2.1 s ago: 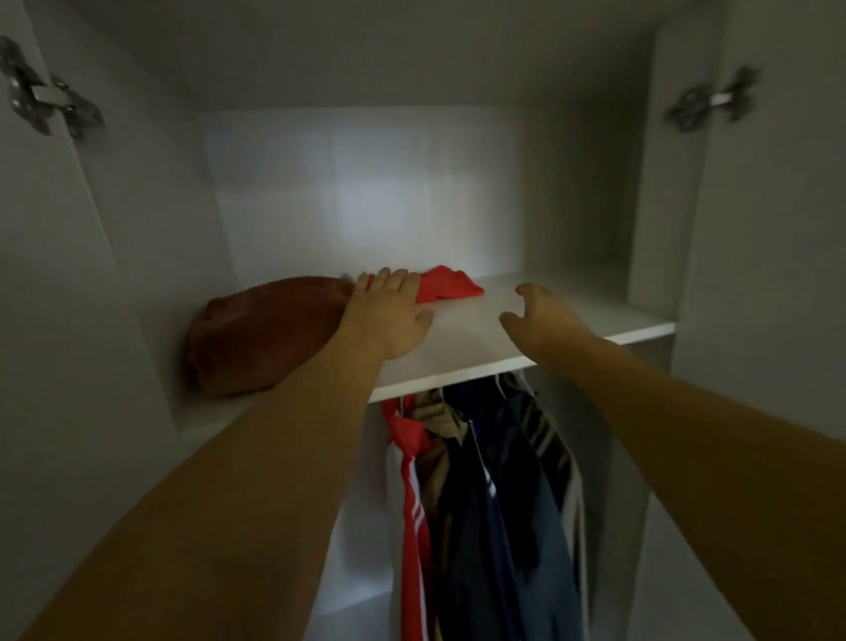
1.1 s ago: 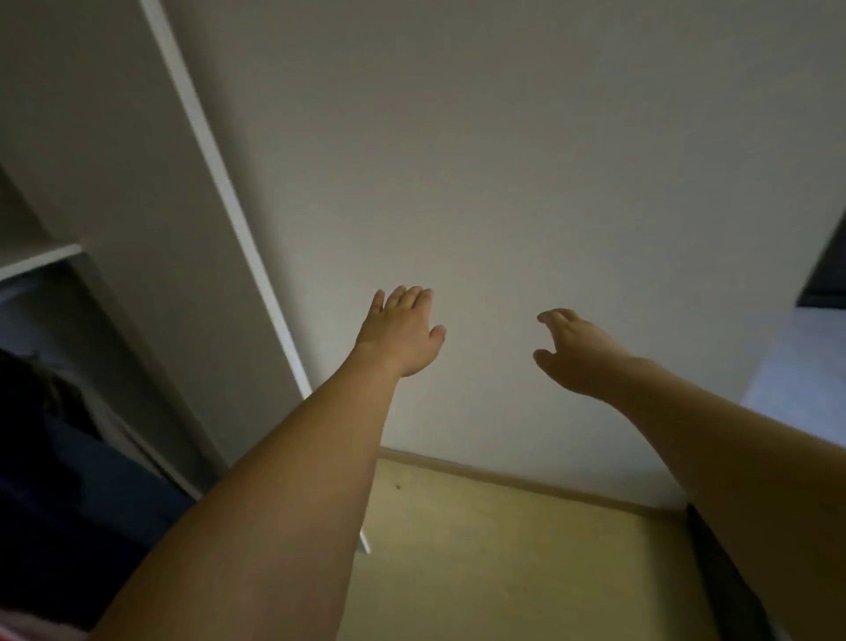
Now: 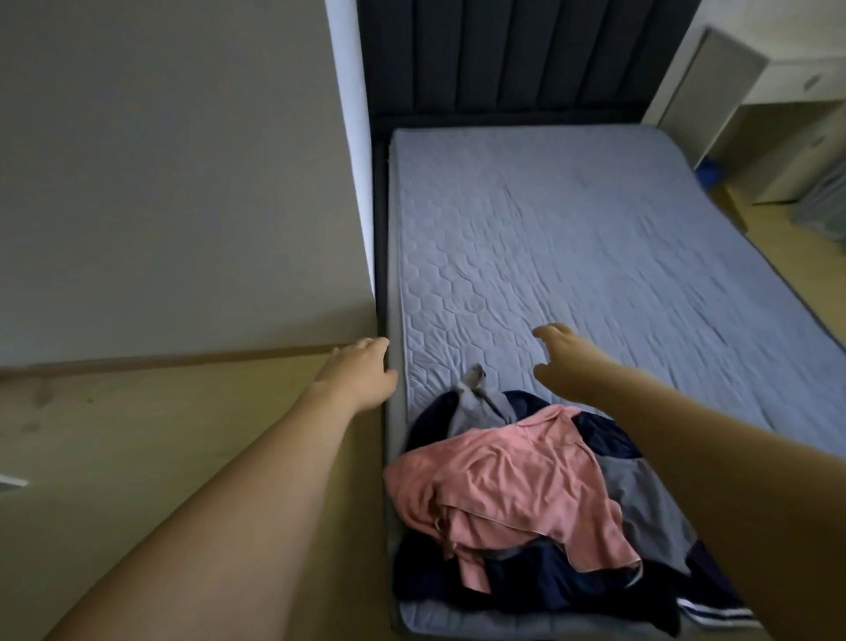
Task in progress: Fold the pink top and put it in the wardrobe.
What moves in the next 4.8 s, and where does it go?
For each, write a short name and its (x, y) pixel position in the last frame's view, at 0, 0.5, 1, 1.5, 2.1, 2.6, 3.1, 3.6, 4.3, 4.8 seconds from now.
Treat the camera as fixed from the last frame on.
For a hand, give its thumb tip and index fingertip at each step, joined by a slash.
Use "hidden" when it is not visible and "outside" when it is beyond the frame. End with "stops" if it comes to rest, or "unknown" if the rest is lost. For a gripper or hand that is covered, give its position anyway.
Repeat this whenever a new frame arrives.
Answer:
pink button-up top: (513, 486) (491, 488) (495, 480) (539, 443) (673, 482) (649, 511) (774, 469) (693, 435) (657, 458) (699, 433)
left hand: (393, 368)/(383, 339) (484, 515)/(483, 483) (501, 461)/(493, 474) (612, 446)/(602, 446) (810, 489)/(796, 496) (697, 436)/(679, 424) outside (784, 405)/(748, 383) (650, 413)/(625, 414) (665, 416)/(645, 421)
right hand: (536, 366)/(535, 328) (542, 505)/(533, 470) (560, 476)/(549, 470) (693, 410)/(682, 400) outside/(818, 420) (757, 419)/(755, 415) outside outside (749, 405)/(744, 404) (827, 346)/(828, 343)

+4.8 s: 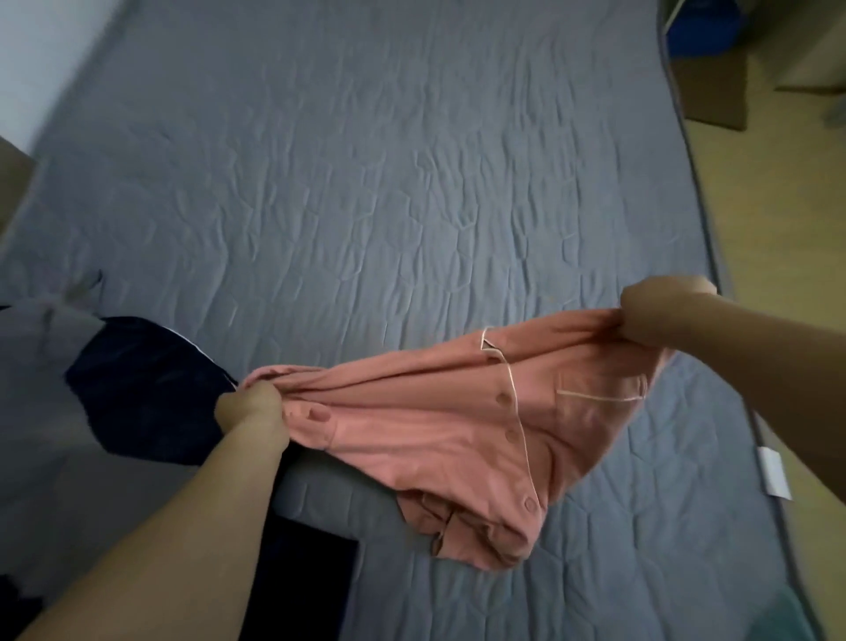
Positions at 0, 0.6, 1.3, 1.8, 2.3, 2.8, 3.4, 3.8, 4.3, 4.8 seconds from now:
pink button-up top: (469, 416) (471, 449) (535, 407) (529, 403) (509, 429) (501, 447) (517, 486) (523, 489) (529, 497) (510, 518)
left hand: (264, 400)/(247, 401) (406, 396)/(395, 396) (550, 463)/(515, 428) (434, 446)/(444, 432) (393, 437)/(415, 439) (441, 539)/(440, 539) (419, 539)/(388, 514) (449, 603)/(445, 596) outside (381, 548)/(351, 530)
right hand: (616, 319)/(631, 312) (558, 454)/(577, 452) (749, 464)/(775, 469) (554, 507)/(564, 521) (620, 442)/(592, 444) (546, 498)/(537, 502) (608, 626)/outside outside outside (610, 597)/(623, 579)

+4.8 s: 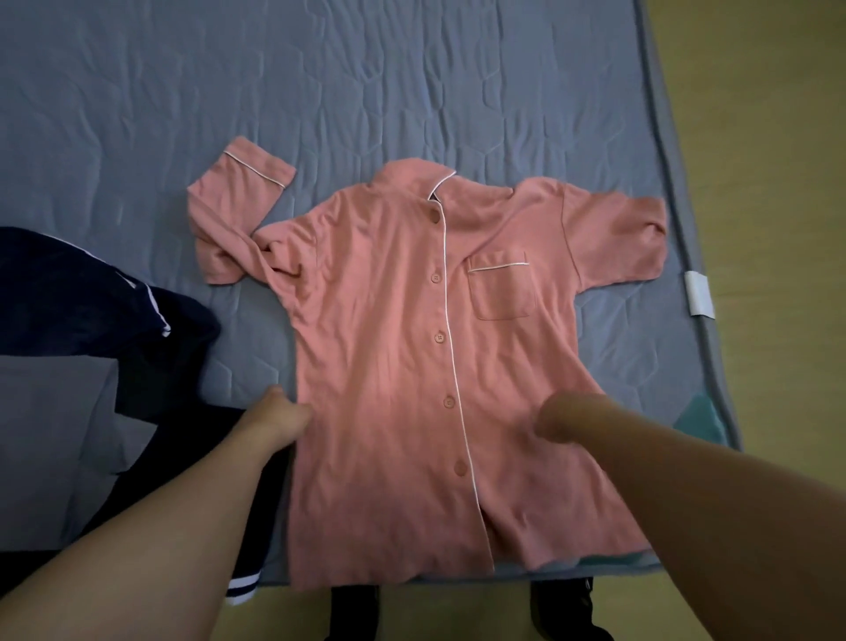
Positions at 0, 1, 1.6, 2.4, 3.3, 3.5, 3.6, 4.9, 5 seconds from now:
pink button-up top: (436, 370) (407, 319) (402, 314) (448, 321) (441, 289) (443, 289) (456, 287) (451, 302) (491, 322)
left hand: (309, 414)/(283, 406) (129, 228)/(149, 243) (202, 175)/(182, 145) (387, 163)/(369, 172) (360, 159)/(356, 173) (367, 155)/(356, 156) (424, 152)/(414, 139) (530, 212)/(515, 181) (533, 213)/(522, 181)
right hand: (531, 421)/(548, 409) (282, 233)/(289, 220) (428, 119)/(406, 144) (512, 169)/(516, 171) (456, 137)/(471, 149) (485, 165)/(500, 169) (524, 204)/(544, 197) unknown

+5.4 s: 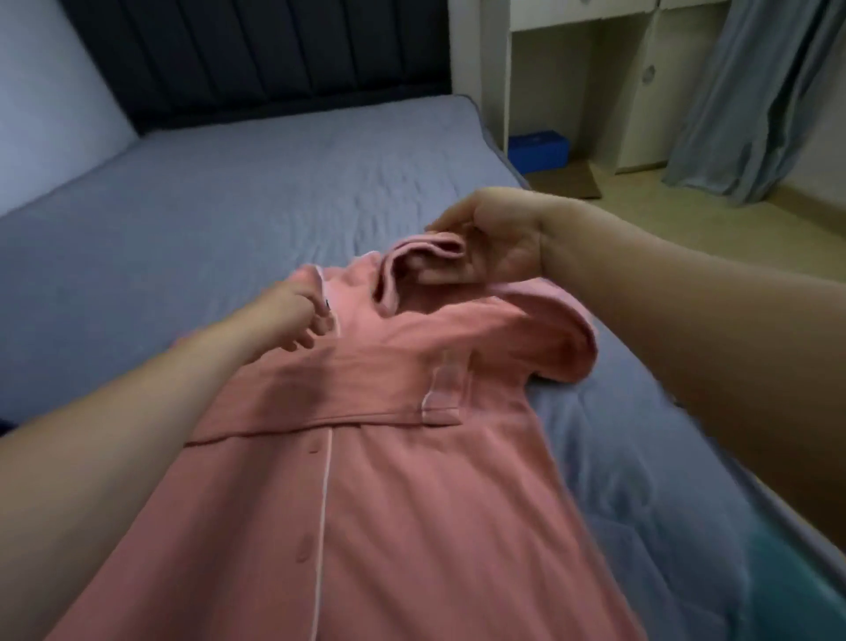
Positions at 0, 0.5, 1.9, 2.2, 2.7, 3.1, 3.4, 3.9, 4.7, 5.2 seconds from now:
pink button-up top: (364, 456) (373, 474) (364, 424) (338, 438) (368, 471) (361, 449) (356, 403) (355, 445) (347, 461) (336, 467)
left hand: (314, 322)/(330, 319) (248, 342)/(250, 341) (296, 291)/(303, 278) (249, 329)/(251, 320) (275, 352)/(249, 336) (273, 330)/(227, 329) (264, 285)/(246, 268) (266, 401)/(268, 392) outside/(303, 598) outside/(273, 598)
right hand: (436, 235)/(424, 262) (449, 398)/(435, 333) (364, 264)/(360, 265) (351, 287)/(342, 293) (378, 341)/(411, 331) (420, 317)/(421, 310) (389, 273)/(380, 231) (355, 374)/(363, 358) outside/(382, 567) outside

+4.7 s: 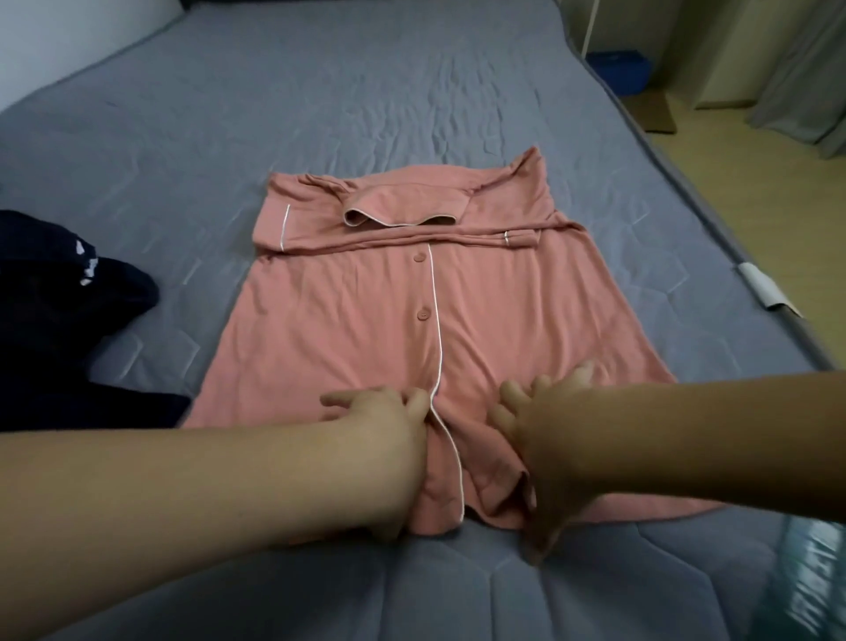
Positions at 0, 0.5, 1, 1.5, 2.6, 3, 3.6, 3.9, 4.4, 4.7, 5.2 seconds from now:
pink button-up top: (430, 337) (428, 337) (426, 327) (427, 258) (428, 269) (423, 266) (425, 251) (428, 261) (424, 254) (430, 244) (416, 253)
left hand: (393, 506)/(415, 422) (373, 454)/(398, 414) (322, 402)/(327, 405) (329, 155)/(322, 133) (307, 167)/(293, 173) (332, 155)/(319, 160) (416, 140)/(408, 140) (455, 189)/(453, 166) (284, 188)/(275, 189) (273, 170)/(266, 183) (268, 188)/(273, 212)
right hand: (533, 558)/(482, 409) (421, 439)/(452, 444) (531, 443)/(508, 436) (473, 199)/(460, 150) (516, 151)/(517, 149) (517, 166)/(531, 155) (532, 196)/(576, 195) (552, 179)/(569, 181) (417, 220)/(441, 192) (253, 299)/(290, 241) (320, 197)/(324, 185)

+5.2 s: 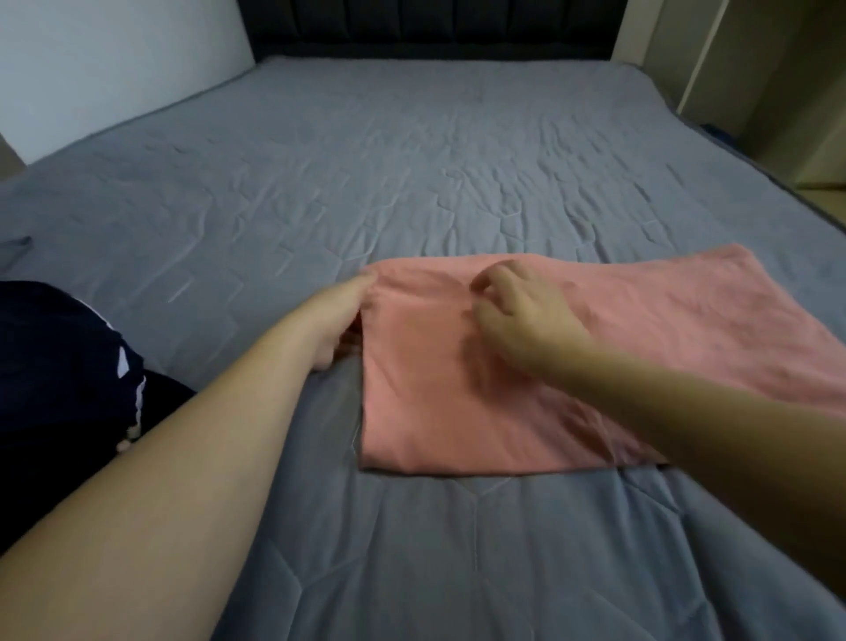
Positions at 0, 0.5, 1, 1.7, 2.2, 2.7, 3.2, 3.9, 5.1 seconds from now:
pink button-up top: (562, 370) (535, 379) (630, 303) (608, 87) outside (679, 579) (465, 379) (499, 377) (457, 379)
left hand: (388, 281)/(391, 313) (456, 378)/(456, 397) (477, 225)/(476, 225) unknown
right hand: (471, 305)/(469, 284) (411, 301)/(438, 289) outside/(546, 33) outside outside outside/(818, 528) (514, 251)/(516, 262) (583, 283)/(549, 322) (549, 327)/(549, 338)

